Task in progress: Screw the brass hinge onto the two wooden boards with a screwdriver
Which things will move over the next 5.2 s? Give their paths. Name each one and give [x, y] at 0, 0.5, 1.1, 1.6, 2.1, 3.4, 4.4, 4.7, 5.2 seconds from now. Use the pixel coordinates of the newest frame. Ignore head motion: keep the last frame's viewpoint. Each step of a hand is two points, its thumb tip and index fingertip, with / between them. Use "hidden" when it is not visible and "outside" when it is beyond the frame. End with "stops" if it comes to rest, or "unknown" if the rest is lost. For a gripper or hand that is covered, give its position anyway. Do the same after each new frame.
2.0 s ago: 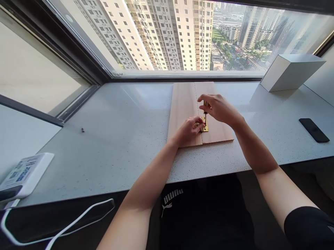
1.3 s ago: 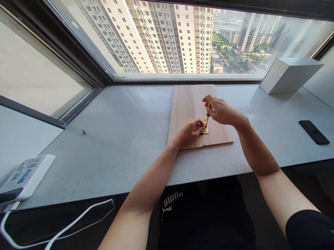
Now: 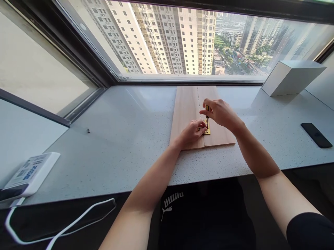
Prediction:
right hand: [201, 111]/[202, 110] [204, 105]/[204, 104] [203, 106]/[205, 108] [200, 110]/[198, 107] [200, 107]/[201, 106] [205, 110]/[202, 106] [205, 109]/[198, 102] [207, 107]/[204, 104] [204, 108]/[210, 110]

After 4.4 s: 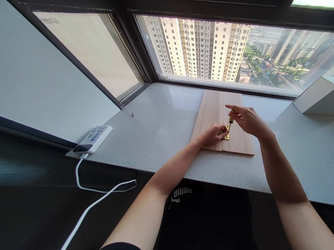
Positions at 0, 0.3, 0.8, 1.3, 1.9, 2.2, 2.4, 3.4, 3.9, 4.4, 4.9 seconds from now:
right hand: [230, 114]/[224, 106] [232, 112]/[229, 109] [229, 113]/[234, 116] [234, 113]/[230, 110] [236, 112]/[231, 106] [231, 113]/[232, 113] [235, 112]/[231, 109] [238, 112]/[234, 110] [237, 115]/[232, 114] [233, 118]/[227, 117] [231, 116]/[230, 119]

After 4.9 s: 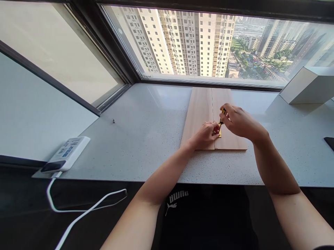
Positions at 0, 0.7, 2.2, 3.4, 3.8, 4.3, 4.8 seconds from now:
right hand: [220, 114]/[220, 118] [220, 118]/[212, 111] [219, 116]/[213, 114] [227, 112]/[227, 90] [247, 97]/[321, 38] [223, 122]/[212, 115] [220, 111]/[228, 87]

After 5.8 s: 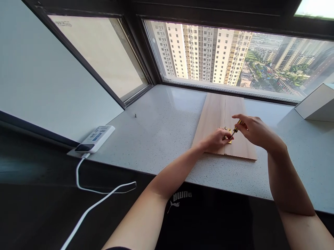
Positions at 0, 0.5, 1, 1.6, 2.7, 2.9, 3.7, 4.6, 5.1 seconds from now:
right hand: [236, 124]/[230, 119] [248, 112]/[263, 94] [266, 111]/[274, 105] [265, 114]/[272, 104] [232, 123]/[237, 128] [230, 124]/[235, 110] [245, 111]/[278, 70] [238, 123]/[247, 89] [238, 127]/[230, 124]

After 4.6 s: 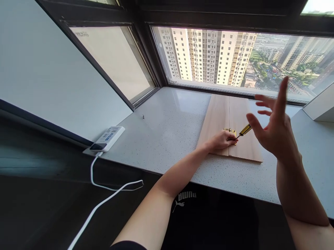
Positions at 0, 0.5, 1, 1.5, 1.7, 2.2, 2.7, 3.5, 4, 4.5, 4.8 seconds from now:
yellow and black screwdriver: [243, 132] [241, 131] [240, 130] [237, 128] [237, 129] [239, 129] [239, 129] [238, 132] stops
left hand: [237, 143]/[237, 145] [237, 142]/[238, 144] [237, 143]/[238, 144] [236, 140]/[237, 141] [236, 140]/[238, 141] [236, 141]/[237, 143] [226, 125]/[229, 124] [227, 130]/[231, 129] [227, 131]/[230, 131] stops
right hand: [243, 123]/[252, 89] [243, 127]/[234, 124] [239, 125]/[237, 125] [243, 126]/[234, 114] [242, 121]/[234, 119] [238, 123]/[237, 125] [236, 124]/[238, 125] [237, 128]/[231, 122] [238, 131]/[230, 127] [240, 132]/[232, 126] [238, 128]/[236, 129]

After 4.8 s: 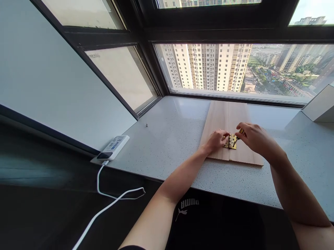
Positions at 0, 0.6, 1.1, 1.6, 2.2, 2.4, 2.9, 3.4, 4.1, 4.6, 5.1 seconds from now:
right hand: [237, 132]/[236, 133] [237, 133]/[229, 128] [236, 134]/[233, 132] [234, 133]/[228, 130] [237, 134]/[231, 131] [237, 134]/[231, 130] [236, 134]/[230, 128] [237, 135]/[233, 134] [237, 133]/[236, 132] stops

